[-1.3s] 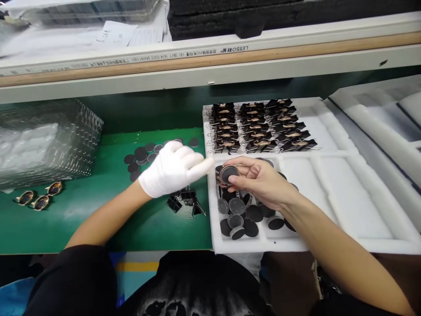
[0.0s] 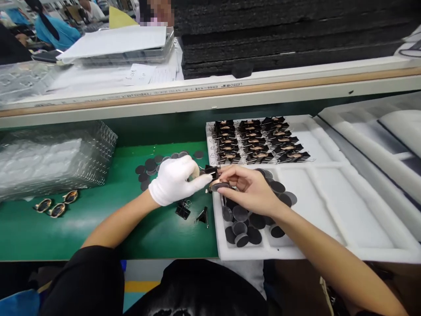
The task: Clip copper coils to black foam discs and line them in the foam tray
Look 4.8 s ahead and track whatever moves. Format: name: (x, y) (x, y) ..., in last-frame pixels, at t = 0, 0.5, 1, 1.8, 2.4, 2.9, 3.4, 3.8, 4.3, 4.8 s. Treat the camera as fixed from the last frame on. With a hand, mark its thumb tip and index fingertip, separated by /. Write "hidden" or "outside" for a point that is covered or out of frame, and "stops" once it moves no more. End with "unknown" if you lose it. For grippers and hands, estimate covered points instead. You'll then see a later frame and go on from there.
copper coil ring: (220, 187) (202, 197) (187, 200) (180, 202) (189, 199) (188, 198) (205, 172) (211, 172) (215, 169) (221, 162)
black foam disc: (222, 185) (203, 194) (195, 197) (180, 200) (189, 198) (188, 198) (206, 170) (212, 170) (216, 168) (223, 161)
black binder clip: (210, 171) (205, 182) (191, 181) (181, 178) (202, 181) (196, 170) (192, 161) (195, 157) (209, 164) (223, 158)
left hand: (208, 174)/(192, 179) (205, 163)/(202, 176) (168, 141)/(200, 162) (163, 126)/(201, 164) (192, 133)/(208, 170) unknown
right hand: (217, 190)/(219, 183) (207, 197)/(200, 195) (197, 204)/(184, 197) (191, 201)/(175, 207) (199, 200)/(185, 201) (200, 203)/(184, 198) (203, 173)/(208, 170) (211, 173)/(207, 169) (213, 171)/(210, 165) (219, 160)/(221, 158)

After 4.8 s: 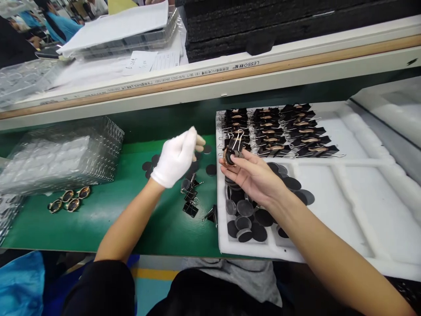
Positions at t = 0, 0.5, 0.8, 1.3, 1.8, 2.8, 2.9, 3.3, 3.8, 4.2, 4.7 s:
copper coil ring: (231, 158) (226, 162) (223, 170) (224, 172) (219, 180) (213, 179) (208, 182) (222, 160) (231, 155) (215, 170) (204, 173)
black foam disc: (233, 157) (228, 163) (225, 170) (225, 172) hidden hidden hidden (221, 162) (229, 159) (214, 174) (204, 177)
black binder clip: (234, 154) (233, 155) (232, 159) (237, 162) (225, 182) (220, 185) (217, 188) (236, 159) (242, 157) (223, 175) (210, 173)
black binder clip: (190, 176) (188, 185) (187, 188) (219, 156) (221, 163) (219, 162) (213, 163) (209, 151) (221, 151) (206, 162) (199, 173)
left hand: (193, 128)/(203, 145) (189, 191)/(174, 197) (187, 185)/(169, 195) (219, 150)/(211, 164) (198, 130)/(218, 150) (206, 125)/(218, 153) (203, 122)/(213, 152) (193, 113)/(203, 144) (205, 116)/(215, 144) (204, 138)/(213, 161) (193, 170)/(198, 167)
right hand: (228, 156)/(231, 153) (225, 166)/(231, 148) (226, 167)/(231, 158) (228, 173)/(228, 159) (212, 182)/(209, 170) (207, 187)/(208, 172) (205, 189)/(206, 175) (224, 161)/(230, 157) (230, 156)/(235, 154) (216, 177)/(219, 157) (206, 175)/(207, 170)

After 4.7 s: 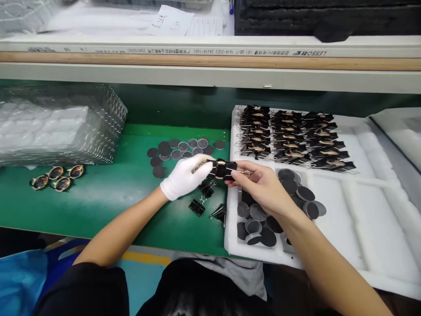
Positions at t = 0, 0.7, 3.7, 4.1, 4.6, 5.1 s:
copper coil ring: (222, 169) (264, 171) hidden hidden (381, 126) (381, 126)
black foam disc: (222, 174) (285, 170) hidden hidden hidden hidden
black binder clip: (230, 170) (279, 174) hidden hidden (390, 126) (390, 126)
black binder clip: (214, 169) (251, 172) hidden hidden (372, 125) (372, 125)
copper coil ring: (76, 172) hidden (149, 176) (148, 179) (217, 184) (232, 190)
black foam disc: hidden hidden hidden hidden (272, 195) (263, 191)
left hand: (211, 164)/(213, 162) (198, 177)/(207, 155) (153, 187)/(146, 168) (155, 185)/(146, 178) (226, 195)/(214, 176) (271, 196)/(261, 171)
right hand: (228, 172)/(224, 167) (289, 182)/(287, 161) unknown

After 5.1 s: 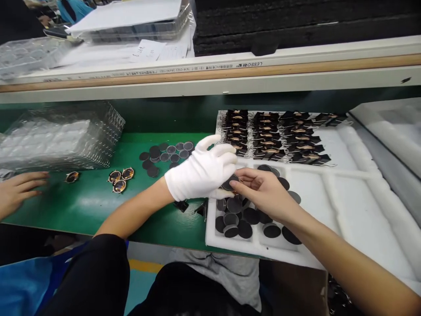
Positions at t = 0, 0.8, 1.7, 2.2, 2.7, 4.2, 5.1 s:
black binder clip: hidden (230, 174) (226, 207) (232, 189) (243, 191) (264, 186) hidden
black binder clip: (182, 205) (182, 205) (182, 205) (182, 205) (182, 205) (182, 205) (237, 181)
copper coil ring: (204, 184) (228, 193) (243, 216) (249, 191) (256, 181) (274, 177) (246, 190)
black foam disc: (230, 183) (228, 189) (243, 189) (252, 190) (258, 180) (276, 179) (246, 193)
left hand: (235, 187)/(229, 166) (223, 167)/(208, 173) (237, 224)/(205, 197) (228, 199)/(203, 190) (236, 203)/(211, 200) (206, 192)/(193, 191) (233, 187)/(211, 185)
right hand: (228, 183)/(226, 177) (231, 194)/(226, 189) (249, 210)/(235, 219) (253, 190)/(245, 190) (255, 182)/(247, 175) (268, 180)/(264, 175) (241, 197)/(233, 193)

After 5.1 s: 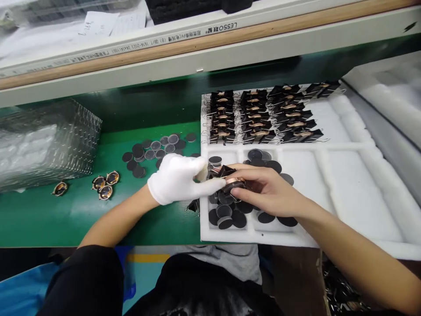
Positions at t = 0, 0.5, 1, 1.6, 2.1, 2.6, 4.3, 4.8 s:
black binder clip: hidden hidden (268, 183) (252, 180) (248, 171) (242, 175) (348, 83) (337, 87)
black binder clip: (226, 173) (223, 171) (236, 181) (226, 177) (225, 173) (216, 175) (316, 94) (316, 90)
copper coil ring: (234, 183) (249, 173) (256, 178) (238, 179) (236, 170) (228, 173) (333, 88) (326, 89)
black foam disc: (234, 186) (249, 174) (256, 180) (238, 181) (237, 176) (229, 177) hidden hidden
left hand: (221, 181)/(197, 182) (220, 183)/(196, 181) (227, 192)/(204, 193) (226, 170)/(212, 188) (223, 167)/(217, 182) (226, 180)/(225, 177) (150, 176)/(154, 156) unknown
right hand: (229, 192)/(221, 188) (240, 177)/(233, 177) (247, 186)/(243, 180) (242, 183)/(236, 164) (232, 174)/(232, 169) (232, 178)/(227, 170) (332, 90)/(330, 86) (348, 89)/(353, 73)

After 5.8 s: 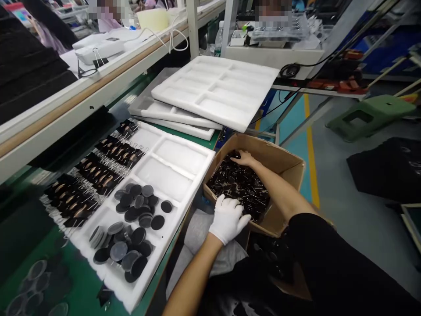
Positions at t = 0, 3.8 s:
left hand: (250, 216)/(243, 211) (226, 156)/(230, 162)
right hand: (234, 157)/(237, 154) (229, 170)/(234, 164)

